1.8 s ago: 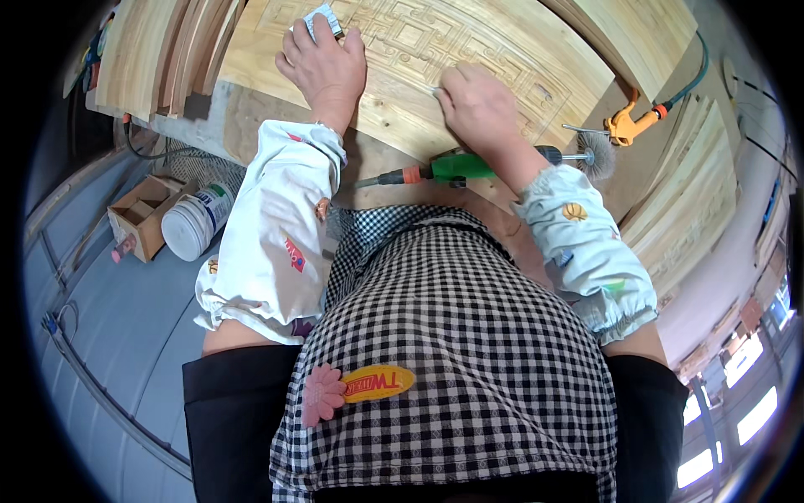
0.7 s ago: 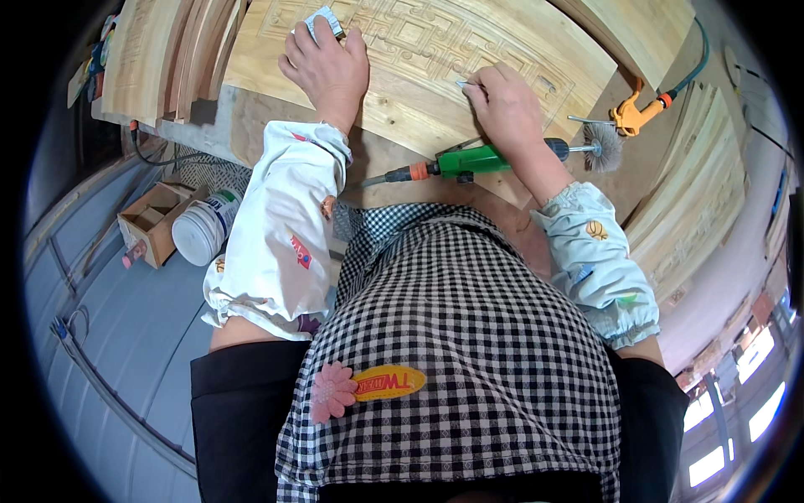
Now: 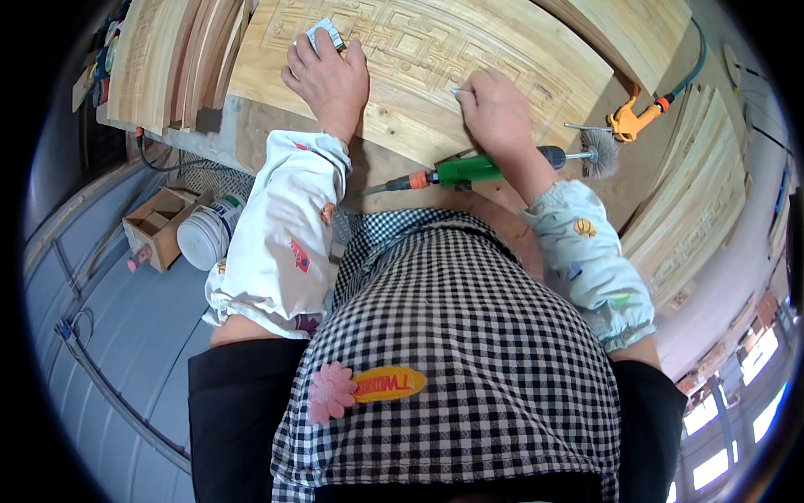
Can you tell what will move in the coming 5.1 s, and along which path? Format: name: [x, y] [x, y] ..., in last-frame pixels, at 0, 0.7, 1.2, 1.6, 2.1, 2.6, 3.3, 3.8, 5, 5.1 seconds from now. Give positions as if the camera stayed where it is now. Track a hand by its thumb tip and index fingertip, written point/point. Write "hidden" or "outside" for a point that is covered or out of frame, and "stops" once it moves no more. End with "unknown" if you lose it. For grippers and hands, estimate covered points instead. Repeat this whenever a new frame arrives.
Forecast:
folded tapered pale sandpaper: [457, 92] [461, 88] [461, 94] [459, 89] [459, 88] [485, 58] [479, 52] [482, 56] [477, 49] [473, 49]
right hand: [463, 91]/[466, 90] [472, 84]/[475, 83] [473, 86]/[476, 88] [472, 82]/[477, 86] [468, 88]/[471, 88] [494, 59]/[502, 62] [486, 59]/[492, 56] [489, 61]/[494, 59] [483, 49]/[489, 49] [482, 52]/[487, 49]

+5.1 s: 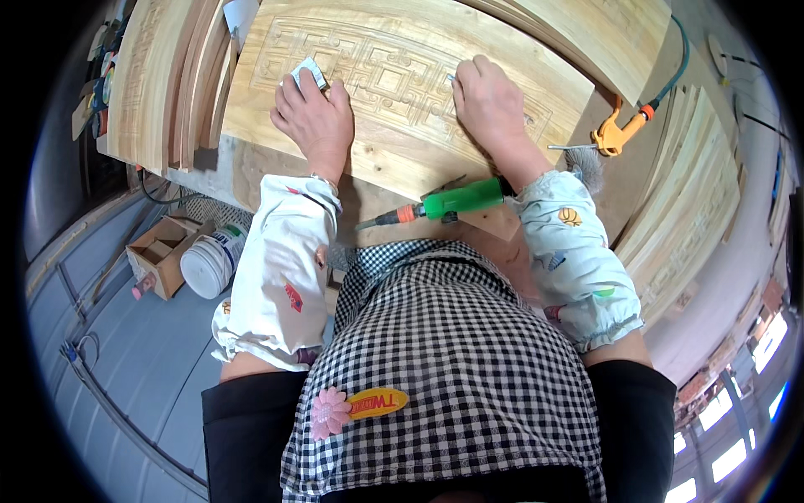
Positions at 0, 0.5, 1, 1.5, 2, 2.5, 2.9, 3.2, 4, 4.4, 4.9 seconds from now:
square sandpaper piece with printed back: [309, 74] [309, 76] [309, 75] [305, 74] [306, 73] [313, 69] [329, 74] [277, 19] stops
folded tapered pale sandpaper: [452, 78] [481, 72] [500, 83] [455, 93] [520, 175] [567, 253] [472, 251] [372, 220] [210, 183] [219, 176] [219, 176]
left hand: [336, 82]/[304, 69] [339, 85]/[306, 72] [338, 84]/[304, 70] [335, 83]/[302, 70] [336, 83]/[303, 70] [339, 80]/[307, 67] [348, 90]/[326, 63] [366, 229]/[364, 198] [253, 168]/[239, 152] [343, 101]/[321, 70] [418, 223]/[427, 189]
right hand: [461, 80]/[465, 77] [486, 70]/[491, 72] [494, 79]/[499, 81] [458, 90]/[465, 92] [458, 120]/[462, 121] [581, 222]/[576, 208] [497, 217]/[493, 206] [404, 188]/[398, 187] [415, 216]/[410, 216] [426, 240]/[427, 243] [528, 157]/[512, 165]

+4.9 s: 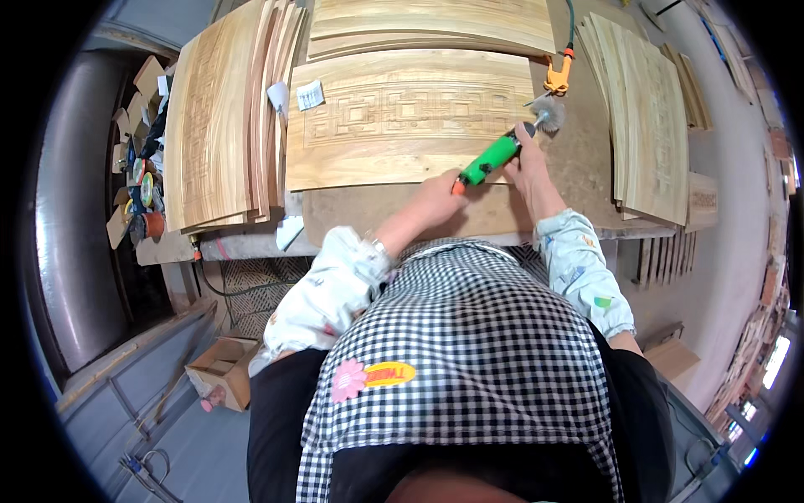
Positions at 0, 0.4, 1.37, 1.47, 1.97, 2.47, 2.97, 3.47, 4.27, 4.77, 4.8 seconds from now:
green rotary tool with brush head: [492, 157] [454, 161] [457, 156] [450, 157] [446, 158] [434, 189] [427, 215] [425, 197] [438, 205] [445, 216] [452, 217]
left hand: [469, 201]/[463, 180] [457, 179]/[451, 185] [449, 160]/[454, 175] [441, 162]/[447, 175] [438, 161]/[444, 177] [428, 189]/[436, 206] [431, 213]/[435, 228] [426, 198]/[429, 211] [434, 203]/[441, 220] [435, 220]/[449, 233] [443, 221]/[454, 235]
right hand: [517, 127]/[510, 138] [443, 132]/[442, 143] [411, 135]/[419, 138] [403, 139]/[410, 143] [396, 143]/[404, 145] [386, 171]/[396, 170] [386, 190]/[395, 189] [379, 181]/[389, 180] [384, 192]/[390, 191] [386, 208]/[388, 201] [395, 206]/[394, 198]

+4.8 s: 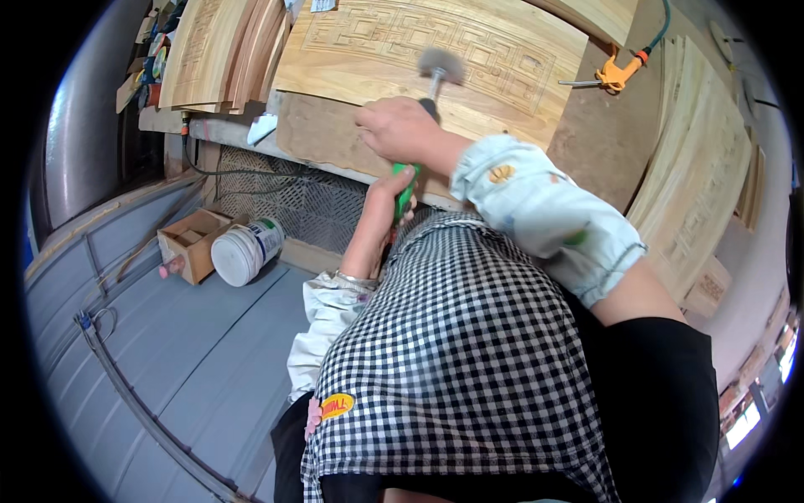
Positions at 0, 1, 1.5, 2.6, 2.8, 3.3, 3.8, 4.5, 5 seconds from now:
green rotary tool with brush head: [410, 166] [461, 140] [481, 117] [441, 111] [444, 110] [436, 112] [427, 108] [427, 124] [416, 155]
left hand: [408, 166]/[416, 186] [463, 143]/[456, 160] [483, 119]/[476, 139] [440, 109]/[445, 130] [442, 108]/[446, 127] [439, 108]/[439, 125] [429, 108]/[434, 127] [430, 122]/[431, 140] [417, 155]/[418, 171]
right hand: [364, 133]/[368, 124] [433, 92]/[431, 82] [452, 62]/[452, 62] [401, 72]/[406, 72] [398, 71]/[404, 70] [398, 72]/[403, 71] [386, 70]/[388, 70] [386, 83]/[387, 78] [379, 114]/[379, 109]

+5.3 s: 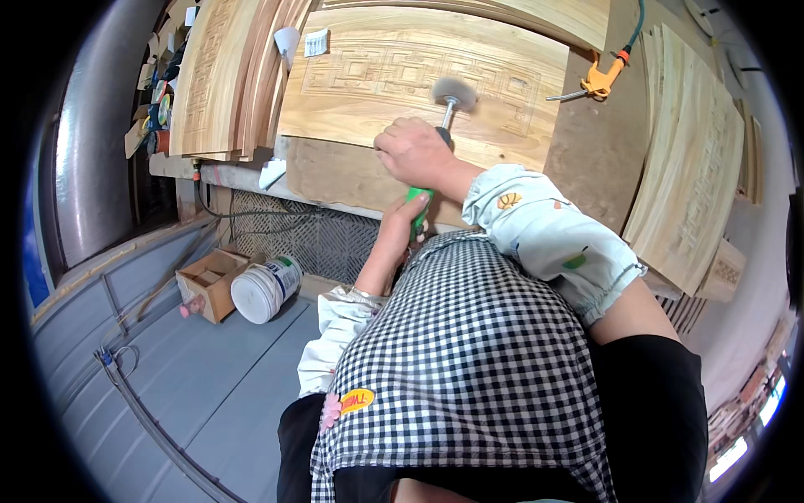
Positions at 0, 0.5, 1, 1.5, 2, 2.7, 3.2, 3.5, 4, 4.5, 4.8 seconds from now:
green rotary tool with brush head: [422, 191] [341, 177] [374, 140] [339, 141] [343, 148] [353, 130] [310, 122] [311, 124] [316, 123] [311, 128] [310, 138]
square sandpaper piece with printed back: [317, 41] [317, 41] [317, 41] [317, 41] outside [587, 121] stops
left hand: [420, 192]/[425, 209] [344, 178]/[352, 192] [375, 140]/[373, 159] [339, 150]/[339, 161] [346, 159]/[347, 168] [362, 136]/[361, 149] [317, 119]/[322, 136] [319, 123]/[323, 136] [322, 123]/[324, 139] [318, 125]/[322, 138] [316, 134]/[317, 150]
right hand: [382, 152]/[383, 148] [311, 147]/[313, 143] [354, 92]/[359, 93] [318, 73]/[326, 57] [428, 34]/[456, 21] [329, 102]/[331, 101] [277, 93]/[286, 92] [280, 94]/[288, 93] [287, 90]/[294, 89] [280, 96]/[289, 95] [280, 107]/[289, 107]

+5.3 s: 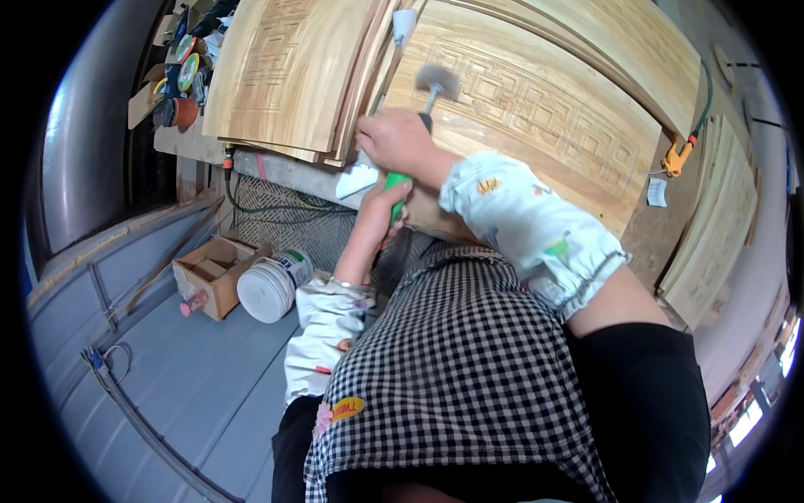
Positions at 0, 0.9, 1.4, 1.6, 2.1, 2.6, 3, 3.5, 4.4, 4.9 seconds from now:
green rotary tool with brush head: [398, 180] [409, 186] [440, 213] [457, 205] [503, 199] [493, 215] [455, 257] [509, 156] [506, 165] [506, 165]
square sandpaper piece with printed back: [657, 192] [657, 192] [657, 192] [657, 192] [657, 192] [663, 175] [516, 115] [597, 172] [579, 223] [564, 206]
curled pale blue sandpaper scrap: [403, 25] [403, 25] [403, 25] [403, 25] [403, 25] [403, 25] [403, 25] [403, 25] [418, 29] outside
left hand: [406, 178]/[406, 194] [421, 190]/[422, 202] [446, 209]/[445, 225] [463, 207]/[462, 225] [509, 215]/[479, 201] [499, 232]/[485, 221] [463, 270]/[454, 257] [502, 180]/[496, 154] [429, 60]/[431, 57] outside
right hand: [359, 135]/[367, 135] [369, 146]/[377, 143] [407, 164]/[412, 162] [420, 163]/[426, 160] [561, 166]/[560, 156] [657, 180]/[659, 172] [524, 123]/[520, 111] [599, 182]/[596, 172] [579, 234]/[579, 227] [562, 218]/[565, 210]

